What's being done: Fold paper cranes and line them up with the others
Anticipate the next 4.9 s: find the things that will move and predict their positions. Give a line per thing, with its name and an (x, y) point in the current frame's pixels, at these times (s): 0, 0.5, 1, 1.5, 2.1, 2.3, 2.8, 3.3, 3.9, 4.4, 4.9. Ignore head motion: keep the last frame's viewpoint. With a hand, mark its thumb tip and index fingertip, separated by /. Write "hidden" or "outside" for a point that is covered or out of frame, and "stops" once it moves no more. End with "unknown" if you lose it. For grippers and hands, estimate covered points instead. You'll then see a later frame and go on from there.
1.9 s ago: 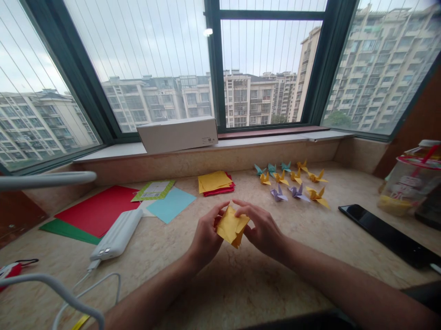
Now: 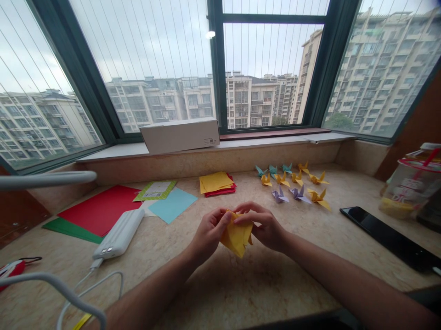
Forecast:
partly folded yellow origami paper: (236, 235) (231, 227) (232, 230) (234, 230) (233, 234) (236, 239) (244, 243) (251, 246) (249, 247) (249, 243) (254, 250)
left hand: (233, 214)/(236, 218) (226, 208)/(228, 211) (230, 208)/(231, 217) (232, 211)/(236, 218) (228, 214)/(232, 216) (231, 219)/(236, 219) (233, 226)/(237, 223) (232, 235)/(234, 228) (234, 235)/(232, 233) (228, 235)/(227, 232) (233, 234)/(238, 223)
right hand: (244, 222)/(235, 225) (244, 222)/(234, 223) (239, 229)/(235, 212) (238, 226)/(238, 225) (241, 225)/(241, 219) (238, 229)/(234, 224) (242, 228)/(243, 224) (248, 229)/(247, 231) (247, 235)/(242, 233) (250, 233)/(242, 227) (250, 234)/(246, 227)

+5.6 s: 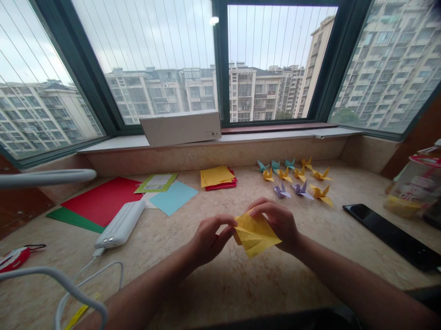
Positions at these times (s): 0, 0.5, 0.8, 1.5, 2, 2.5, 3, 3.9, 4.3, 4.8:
partly folded yellow origami paper: (255, 234) (246, 228) (246, 230) (240, 225) (241, 220) (230, 211) (226, 208) (239, 209) (239, 207) (244, 218)
left hand: (233, 229)/(236, 226) (232, 221)/(234, 210) (232, 224)/(232, 221) (232, 213)/(229, 207) (237, 212)/(233, 210) (227, 201)/(221, 197) (231, 206)/(222, 190) (237, 215)/(239, 211) (235, 210)/(226, 190) (241, 218)/(242, 208)
right hand: (253, 222)/(250, 218) (253, 216)/(243, 218) (244, 219)/(244, 219) (246, 220)/(243, 209) (246, 210)/(245, 197) (244, 212)/(240, 210) (241, 219)/(236, 216) (245, 208)/(246, 211) (242, 213)/(245, 189) (244, 214)/(242, 207)

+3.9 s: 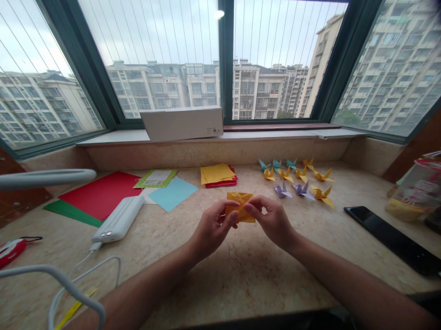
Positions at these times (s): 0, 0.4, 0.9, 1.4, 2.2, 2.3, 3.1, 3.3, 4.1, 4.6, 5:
partly folded yellow origami paper: (240, 207) (239, 206) (245, 217) (241, 215) (244, 217) (243, 214) (239, 188) (234, 198) (240, 192) (241, 196) (245, 201)
left hand: (238, 214)/(239, 209) (236, 209)/(227, 188) (242, 217)/(243, 206) (236, 212)/(238, 214) (240, 214)/(234, 197) (240, 214)/(237, 202) (231, 185)/(235, 193) (230, 192)/(232, 193) (241, 201)/(236, 194) (236, 201)/(235, 193) (240, 204)/(244, 198)
right hand: (246, 207)/(247, 210) (243, 212)/(247, 187) (245, 212)/(243, 205) (246, 215)/(243, 211) (246, 213)/(242, 203) (245, 211)/(245, 194) (247, 187)/(248, 187) (240, 206)/(237, 203) (247, 198)/(249, 191) (247, 199)/(248, 187) (247, 201)/(247, 201)

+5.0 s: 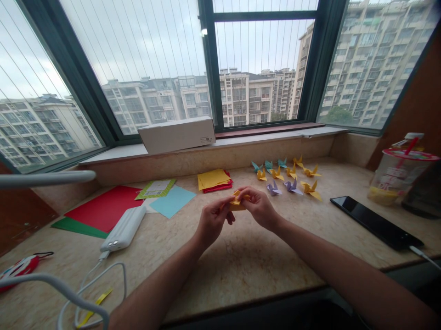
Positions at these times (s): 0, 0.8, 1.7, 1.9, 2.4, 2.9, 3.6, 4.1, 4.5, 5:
partly folded yellow origami paper: (236, 201) (233, 201) (237, 200) (236, 200) (237, 200) (236, 197) (224, 199) (230, 200) (236, 206) (234, 207)
left hand: (232, 204)/(236, 198) (232, 204)/(231, 192) (228, 199)/(231, 200) (229, 200)/(231, 204) (233, 204)/(234, 217) (237, 205)/(238, 216) (230, 200)/(232, 207) (234, 204)/(238, 209) (238, 209)/(242, 217) (236, 207)/(239, 215)
right hand: (239, 200)/(238, 200) (238, 198)/(236, 195) (242, 194)/(241, 185) (240, 196)/(237, 186) (237, 202)/(236, 189) (237, 197)/(241, 193) (235, 207)/(226, 194) (236, 200)/(237, 194) (234, 203)/(234, 209) (233, 203)/(231, 205)

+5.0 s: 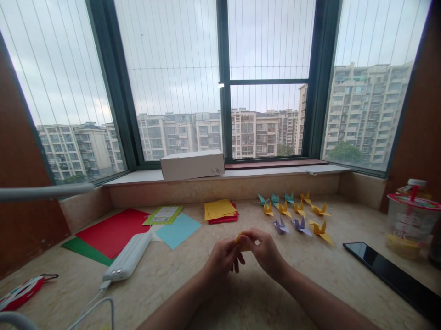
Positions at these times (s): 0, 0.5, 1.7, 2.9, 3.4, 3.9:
partly folded yellow origami paper: (242, 242) (237, 234) (235, 235) (245, 235) stops
left hand: (243, 242)/(246, 252) (240, 241)/(240, 251) (232, 231)/(239, 239) (238, 245)/(242, 227) (235, 238)/(242, 232) (234, 234)/(239, 231)
right hand: (241, 237)/(238, 239) (242, 238)/(238, 229) (240, 246)/(233, 246) (251, 230)/(251, 226) stops

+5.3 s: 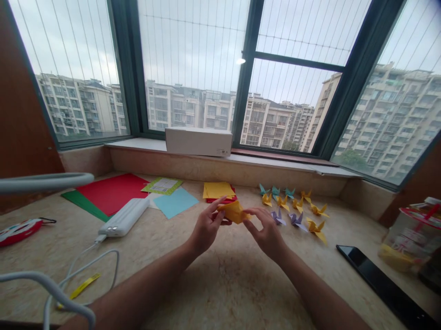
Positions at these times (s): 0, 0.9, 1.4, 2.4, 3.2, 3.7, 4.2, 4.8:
partly folded yellow origami paper: (234, 212) (240, 218) (240, 221) (241, 209) (240, 217) (239, 217) (239, 221) (242, 217)
left hand: (227, 209)/(229, 198) (236, 216)/(234, 217) (237, 217)/(242, 216) (238, 217)/(242, 212) (239, 219)/(240, 215) (243, 223)/(242, 228) (239, 217)/(241, 227) (241, 225)/(237, 204)
right hand: (245, 219)/(243, 212) (244, 218)/(245, 206) (243, 221)/(245, 209) (245, 218)/(246, 218) (243, 218)/(246, 202) (245, 219)/(242, 218) (243, 221)/(240, 214) (247, 215)/(249, 209)

